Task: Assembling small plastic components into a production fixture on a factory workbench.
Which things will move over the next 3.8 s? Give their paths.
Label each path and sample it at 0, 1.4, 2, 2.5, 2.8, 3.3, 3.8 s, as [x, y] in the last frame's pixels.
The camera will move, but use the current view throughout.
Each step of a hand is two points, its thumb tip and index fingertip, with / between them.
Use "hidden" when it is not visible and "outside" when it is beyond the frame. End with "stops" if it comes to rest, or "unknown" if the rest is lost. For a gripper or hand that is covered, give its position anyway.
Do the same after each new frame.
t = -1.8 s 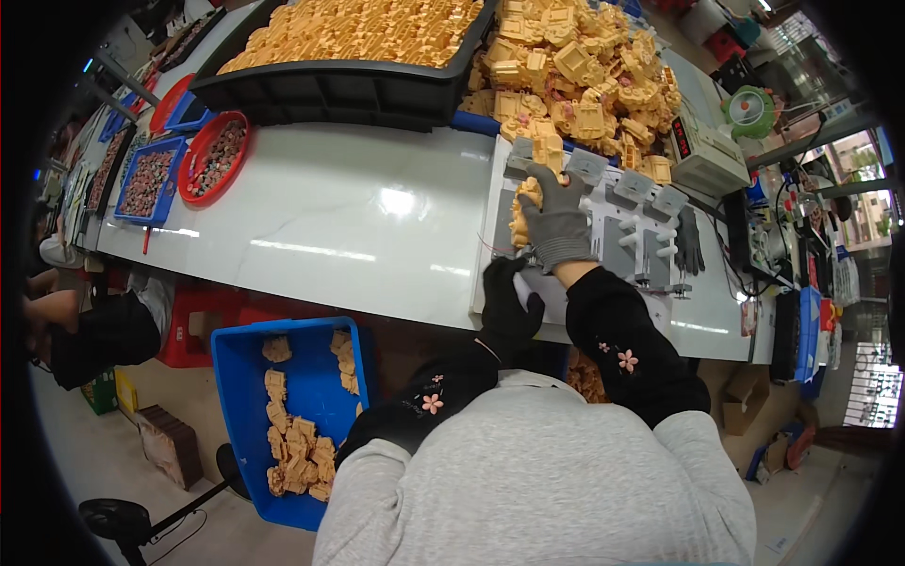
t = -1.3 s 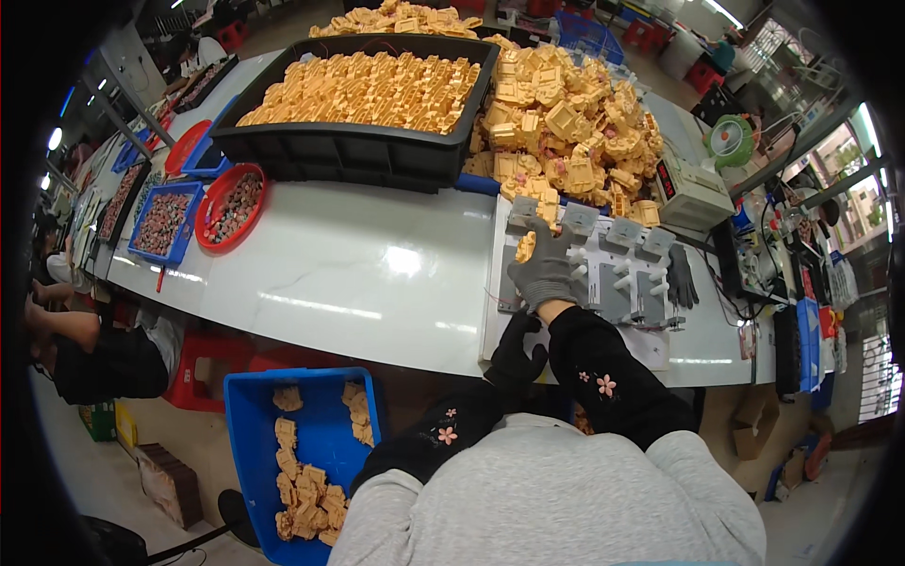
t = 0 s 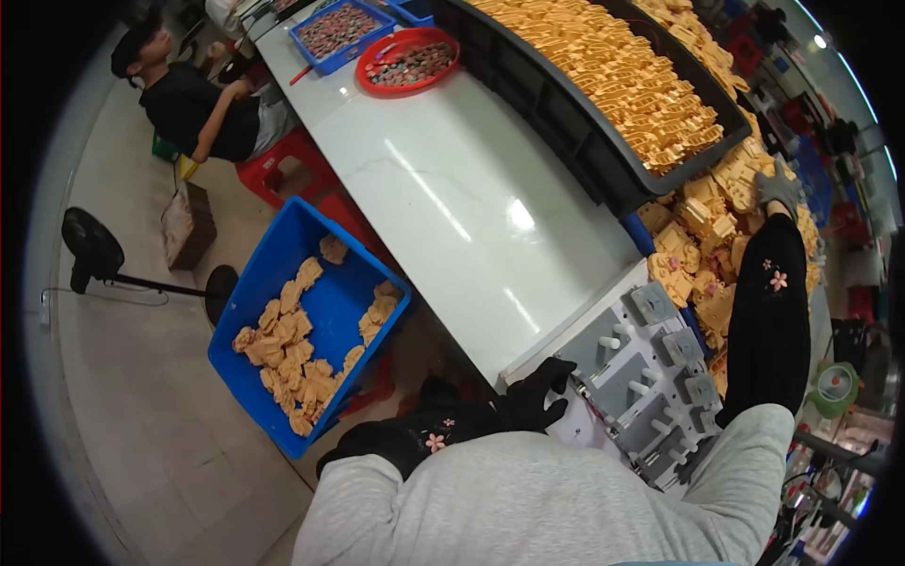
tan plastic gearbox housing: [307, 273] [337, 267] [350, 268] [648, 482] [704, 459] [703, 443] [688, 443]
left hand: [558, 403]/[568, 368] [339, 276]/[323, 261] [333, 279]/[350, 265] [649, 495]/[674, 466] [702, 476]/[724, 450] [684, 464]/[691, 458] [506, 328]/[510, 308]
right hand: [760, 172]/[778, 158] [725, 429]/[743, 414] [665, 517]/[685, 516] [655, 479]/[665, 486] [643, 484]/[654, 485] [643, 486]/[656, 486] [671, 483]/[683, 482]

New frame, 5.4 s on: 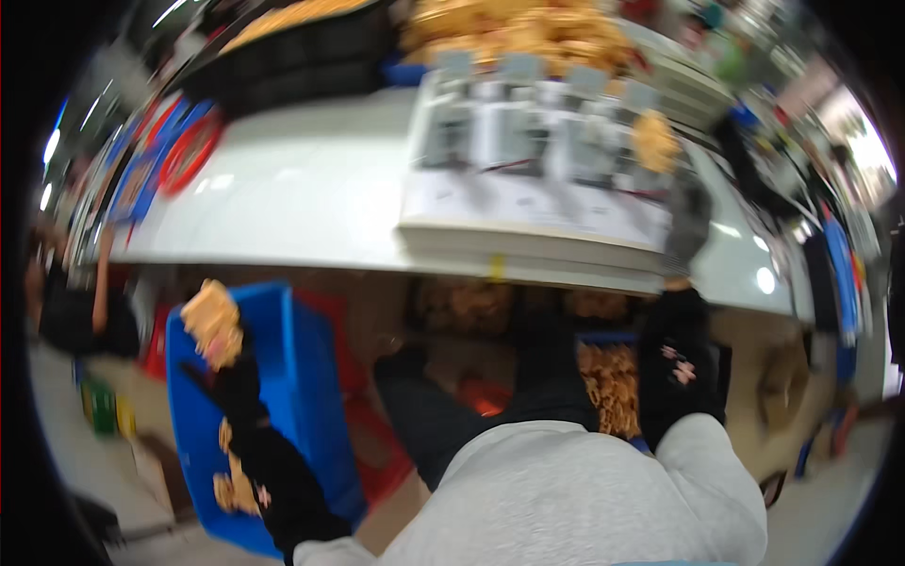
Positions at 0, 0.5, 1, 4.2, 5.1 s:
tan plastic gearbox housing: [212, 321] [491, 156] [603, 92] [615, 127] [615, 127]
tan plastic gearbox housing: hidden hidden hidden [220, 254] [534, 73]
left hand: [200, 361]/[210, 324] [442, 174]/[438, 157] [587, 69]/[576, 53] [198, 264]/[207, 233] [553, 52]/[538, 38]
right hand: [678, 191]/[690, 175] [614, 186]/[630, 161] [620, 201]/[631, 175] [546, 190]/[552, 153] [546, 196]/[554, 156]

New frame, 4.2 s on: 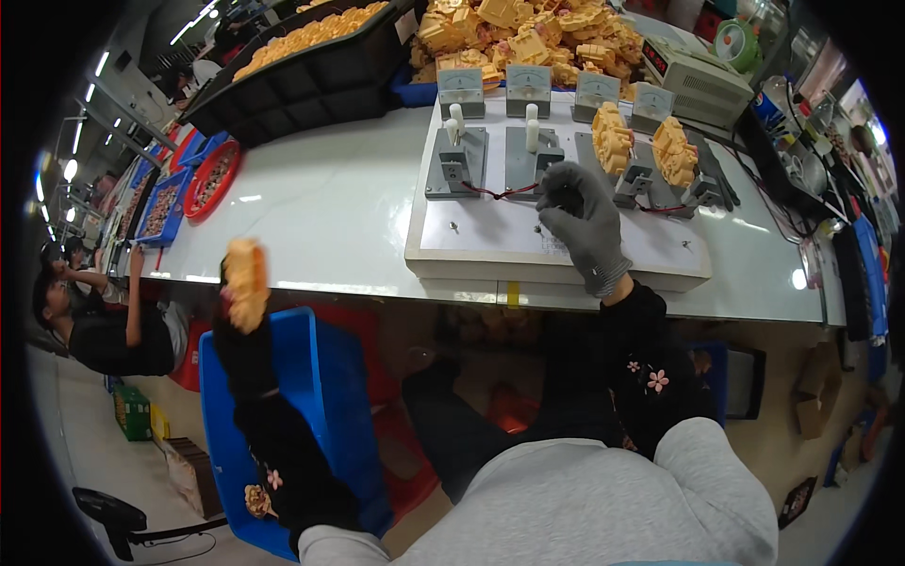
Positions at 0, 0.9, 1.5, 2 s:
tan plastic gearbox housing: [245, 283] [526, 92] [537, 112] [546, 128]
left hand: [224, 293]/[231, 265] [540, 69]/[526, 55] [538, 119]/[549, 100] [285, 386]/[284, 383]
right hand: [543, 212]/[547, 173] [543, 218]/[550, 176] [555, 197]/[561, 163] [590, 189]/[586, 174]

